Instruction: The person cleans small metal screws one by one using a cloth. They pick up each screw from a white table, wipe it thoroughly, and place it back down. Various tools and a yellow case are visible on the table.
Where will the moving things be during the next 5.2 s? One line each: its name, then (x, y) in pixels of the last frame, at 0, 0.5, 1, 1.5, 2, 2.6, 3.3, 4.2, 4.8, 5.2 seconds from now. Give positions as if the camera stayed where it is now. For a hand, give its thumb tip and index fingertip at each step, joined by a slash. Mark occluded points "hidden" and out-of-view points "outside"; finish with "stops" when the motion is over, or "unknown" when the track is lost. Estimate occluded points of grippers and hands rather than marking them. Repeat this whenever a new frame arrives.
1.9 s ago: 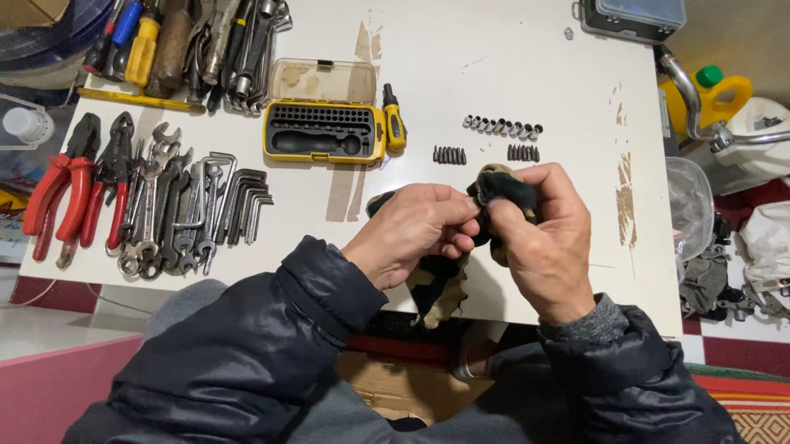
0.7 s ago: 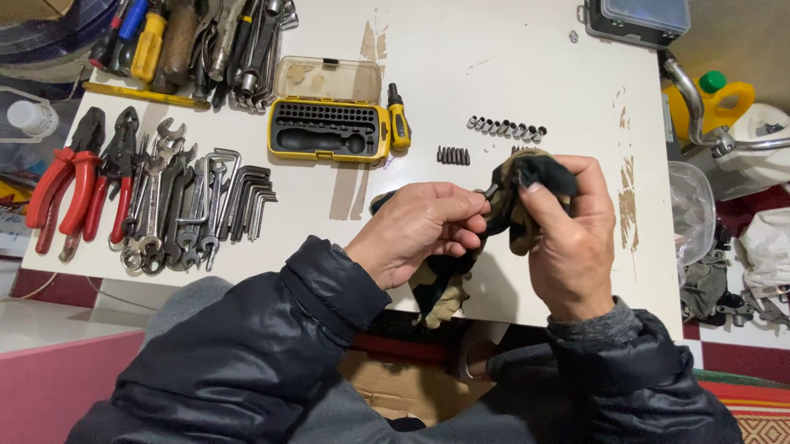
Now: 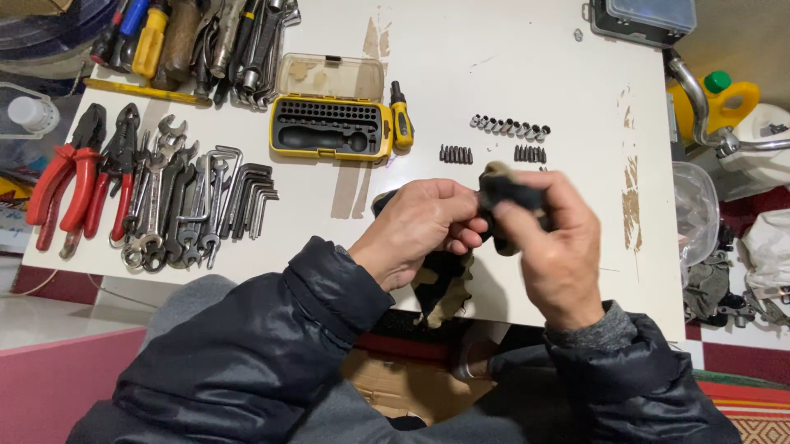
right hand: (497, 204)/(503, 183) (512, 194)/(515, 180) (514, 192)/(519, 176) (509, 191)/(515, 173) (497, 202)/(504, 184) (507, 200)/(513, 186) (509, 208)/(511, 198) (511, 199)/(517, 187) (511, 194)/(517, 180) (506, 204)/(508, 193)

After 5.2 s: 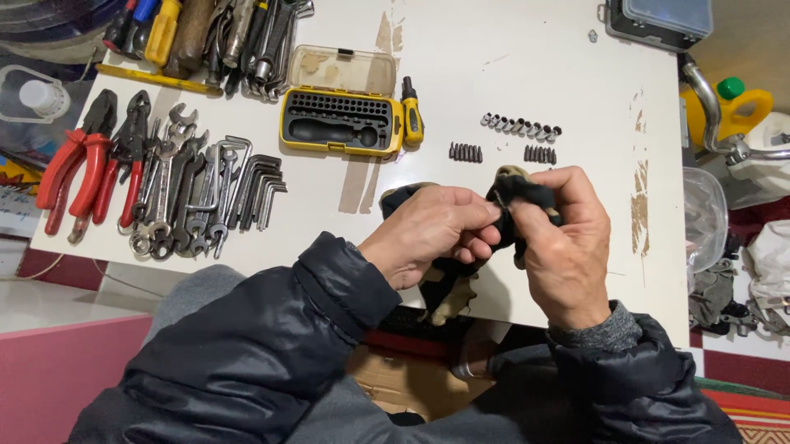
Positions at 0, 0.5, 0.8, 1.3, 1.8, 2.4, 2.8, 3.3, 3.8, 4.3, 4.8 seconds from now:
camouflage cloth: (509, 201) (509, 204) (507, 203) (511, 204) (509, 203) (507, 203) (514, 206) (515, 206) (513, 209) (506, 214) (507, 218)
right hand: (518, 203)/(520, 192) (518, 199)/(523, 183) (517, 198)/(525, 186) (525, 203)/(536, 185) (518, 204)/(528, 183) (514, 205)/(523, 182) (529, 194)/(538, 175) (529, 193)/(537, 173) (524, 183)/(537, 157) (513, 197)/(513, 178) (514, 194)/(507, 179)

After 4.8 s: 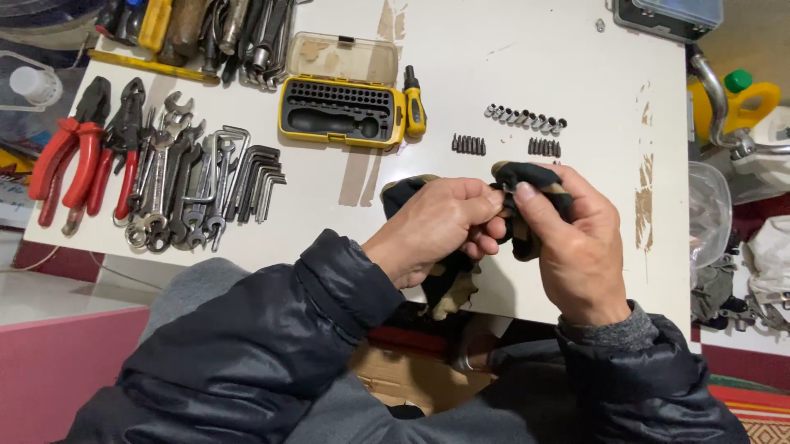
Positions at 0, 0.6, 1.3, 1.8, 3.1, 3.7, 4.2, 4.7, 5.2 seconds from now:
camouflage cloth: (512, 212) (506, 220) (514, 217) (516, 218) (511, 224) (504, 230) (503, 238) (511, 220) (503, 228)
left hand: (499, 199)/(506, 219) (496, 193)/(505, 209) (498, 194)/(507, 214) (500, 201)/(508, 210) (502, 201)/(503, 224) (488, 212)/(494, 227) (492, 205)/(481, 222) (492, 193)/(489, 215) (494, 205)/(491, 227)
right hand: (520, 188)/(513, 172) (506, 198)/(511, 173) (518, 200)/(522, 177) (519, 198)/(529, 172) (519, 196)/(506, 183) (513, 219)/(507, 204) (512, 213)/(518, 210) (535, 189)/(524, 173) (513, 201)/(508, 191)

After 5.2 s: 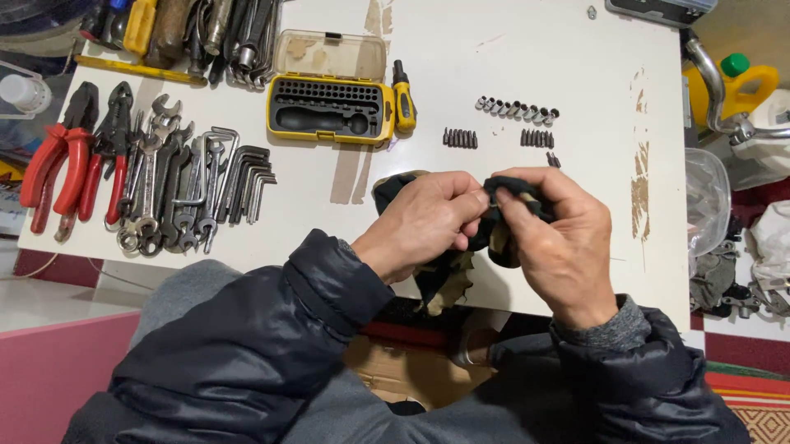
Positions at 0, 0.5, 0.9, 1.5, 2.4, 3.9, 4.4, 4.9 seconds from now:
right hand: (501, 195)/(496, 184) (499, 192)/(497, 182) (496, 200)/(493, 180) (504, 194)/(499, 189) (526, 183)/(524, 174) (519, 182)/(522, 172) (524, 182)/(524, 167) (526, 185)/(526, 168)

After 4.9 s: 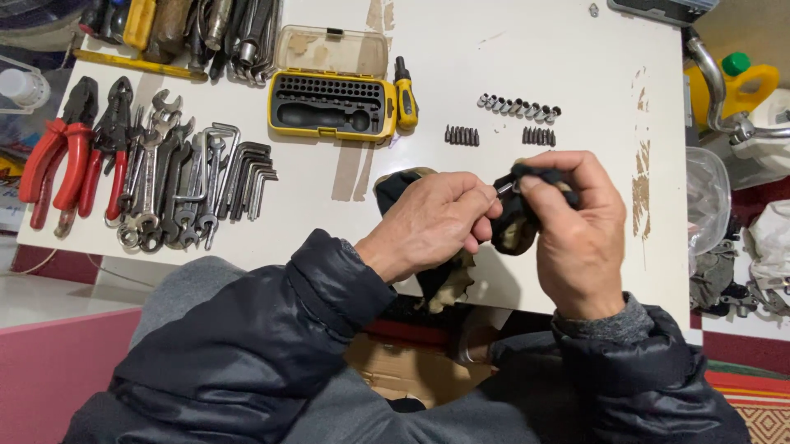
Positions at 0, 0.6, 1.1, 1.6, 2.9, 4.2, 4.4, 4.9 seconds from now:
camouflage cloth: (509, 218) (503, 219) (506, 219) (508, 217) (497, 227) (493, 243) stops
left hand: (486, 194)/(496, 221) (487, 188)/(491, 211) (485, 190)/(494, 213) (488, 187)/(492, 219) (489, 189)/(485, 205) (496, 204)/(490, 218) (493, 203)/(485, 221) (498, 202)/(492, 215)
right hand: (529, 181)/(529, 164) (523, 184)/(525, 167) (528, 182)/(529, 164) (534, 179)/(537, 161) (506, 200)/(503, 190) (517, 223)/(518, 210) (514, 224)/(516, 208) (523, 220)/(525, 210)

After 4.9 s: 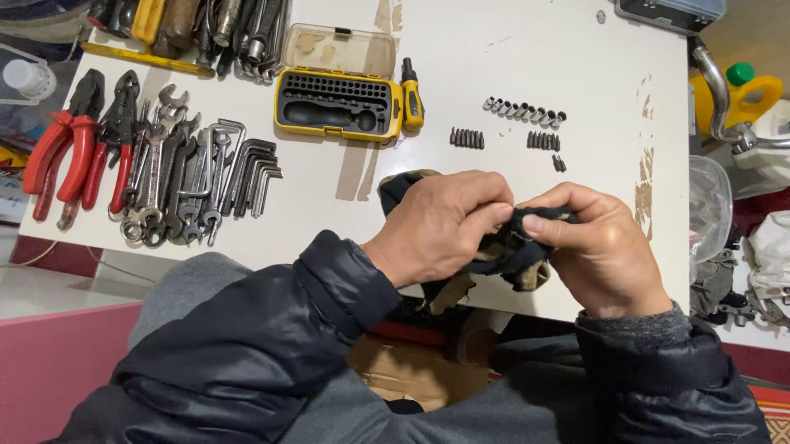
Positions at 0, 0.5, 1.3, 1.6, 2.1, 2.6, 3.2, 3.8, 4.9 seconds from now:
camouflage cloth: (500, 247) (502, 238) (501, 233) (502, 235) (504, 238) (510, 227) (516, 215) (507, 233) (514, 221)
small metal screwdriver bit: hidden hidden hidden hidden hidden hidden (506, 183) hidden (506, 200)
left hand: (505, 207)/(498, 219) (500, 200)/(491, 218) (501, 201)/(492, 207) (503, 201)/(488, 216) (505, 201)/(494, 210) (500, 178)/(487, 185) (497, 184)/(503, 182) (499, 192)/(494, 217) (495, 196)/(493, 218)
right hand: (527, 225)/(530, 215) (518, 217)/(528, 205) (520, 188)/(516, 190) (520, 197)/(523, 198) (522, 195)/(521, 189) (538, 184)/(539, 178) (548, 178)/(544, 165) (514, 205)/(511, 197) (534, 186)/(542, 170)

